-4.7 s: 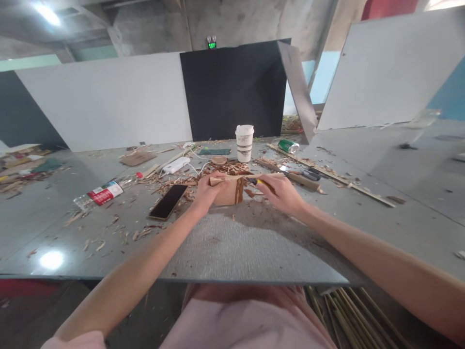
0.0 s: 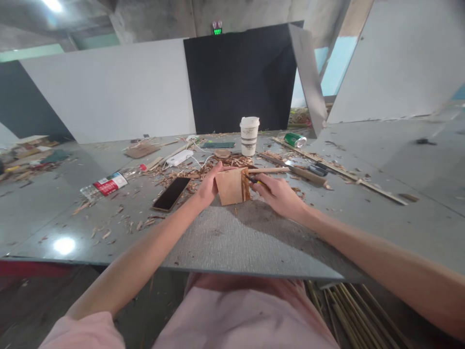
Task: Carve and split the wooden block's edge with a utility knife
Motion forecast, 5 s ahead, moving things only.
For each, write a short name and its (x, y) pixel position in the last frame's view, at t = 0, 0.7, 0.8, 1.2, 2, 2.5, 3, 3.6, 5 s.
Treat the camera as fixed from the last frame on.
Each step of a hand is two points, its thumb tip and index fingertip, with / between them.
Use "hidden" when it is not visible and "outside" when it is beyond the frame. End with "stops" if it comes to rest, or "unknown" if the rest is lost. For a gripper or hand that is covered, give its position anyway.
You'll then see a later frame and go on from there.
flat wooden block: (233, 186) (233, 187) (233, 187) (235, 188) (235, 189) (235, 189) (235, 188) (238, 202) (238, 202)
yellow utility knife: (260, 183) (258, 185) (258, 185) (257, 185) (253, 192) (252, 192) (252, 192) (252, 201) (271, 188)
left hand: (222, 162)/(235, 170) (222, 161)/(240, 172) (222, 160)/(240, 171) (225, 164)/(241, 170) (227, 163)/(243, 170) (227, 164)/(244, 170) (228, 165)/(243, 172) (229, 181)/(226, 189) (174, 140)/(179, 137)
right hand: (256, 183)/(254, 189) (254, 185)/(260, 193) (254, 186)/(260, 193) (256, 185)/(260, 193) (251, 194)/(241, 181) (249, 194)/(240, 180) (249, 194)/(240, 181) (247, 202)/(240, 195) (266, 188)/(266, 185)

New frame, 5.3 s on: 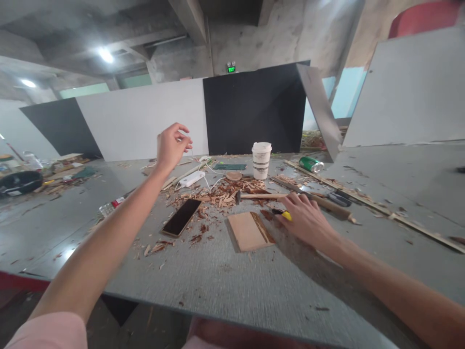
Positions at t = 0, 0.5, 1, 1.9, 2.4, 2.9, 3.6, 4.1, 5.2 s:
yellow utility knife: (288, 216) (315, 230) stops
left hand: (190, 139)/(191, 134) (224, 171)/(216, 170) (221, 181)/(213, 182) (211, 181)/(203, 178) (183, 179)/(176, 178) (155, 176)/(156, 178) (168, 180)/(165, 179) (228, 203)/(235, 198) (232, 220)/(239, 220)
right hand: (280, 213)/(279, 204) (270, 211)/(263, 208) (265, 221)/(263, 222) (269, 214)/(267, 217) (270, 215)/(267, 217) (269, 217)/(267, 218) (269, 219)/(266, 222) (270, 219)/(264, 223) (266, 228)/(261, 223)

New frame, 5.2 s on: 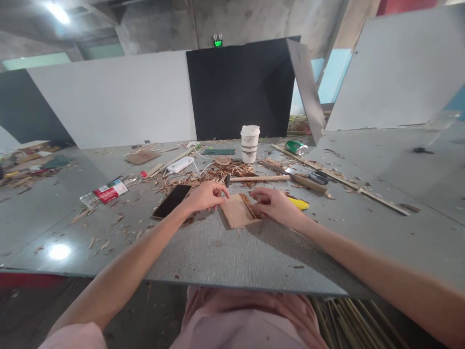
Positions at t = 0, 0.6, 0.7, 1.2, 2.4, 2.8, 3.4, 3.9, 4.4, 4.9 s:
left hand: (222, 202)/(228, 202) (222, 197)/(225, 200) (223, 197)/(227, 201) (221, 200)/(232, 202) (225, 207)/(225, 207) (226, 208)/(224, 208) stops
right hand: (254, 207)/(249, 203) (251, 214)/(245, 217) (249, 214)/(244, 217) (247, 214)/(244, 216) (252, 211)/(245, 212) stops

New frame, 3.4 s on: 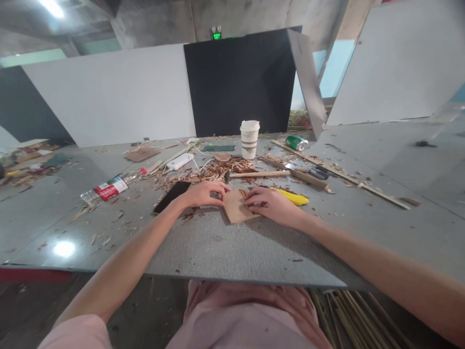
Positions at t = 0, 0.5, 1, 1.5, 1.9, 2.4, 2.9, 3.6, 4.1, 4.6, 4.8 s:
left hand: (226, 205)/(223, 204) (227, 206)/(223, 204) (227, 206)/(223, 204) (227, 207)/(229, 198) (226, 212)/(230, 199) (222, 203)/(229, 199) (220, 190)/(222, 192) (228, 178)/(226, 179) (230, 183)/(229, 180) stops
right hand: (250, 207)/(242, 208) (249, 207)/(242, 209) (249, 208)/(243, 209) (252, 206)/(243, 209) (249, 207)/(242, 210) (248, 207)/(243, 210) (248, 207)/(245, 210) (247, 209)/(238, 190) (241, 232)/(224, 220) (238, 232)/(232, 229) (240, 227)/(229, 226)

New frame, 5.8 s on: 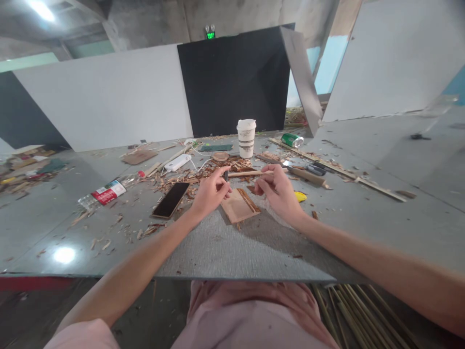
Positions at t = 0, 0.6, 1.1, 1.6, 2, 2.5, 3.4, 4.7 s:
left hand: (229, 183)/(232, 168) (226, 187)/(236, 174) (229, 190)/(242, 182) (230, 188)/(240, 177) (235, 190)/(244, 184) (237, 192)/(245, 187) (239, 196)/(245, 192) (240, 201)/(238, 204)
right hand: (260, 179)/(263, 175) (259, 182)/(255, 175) (256, 188)/(245, 183) (256, 190)/(245, 184) (257, 191)/(245, 186) (255, 192)/(243, 190) (252, 193)/(244, 196) (251, 199)/(249, 201)

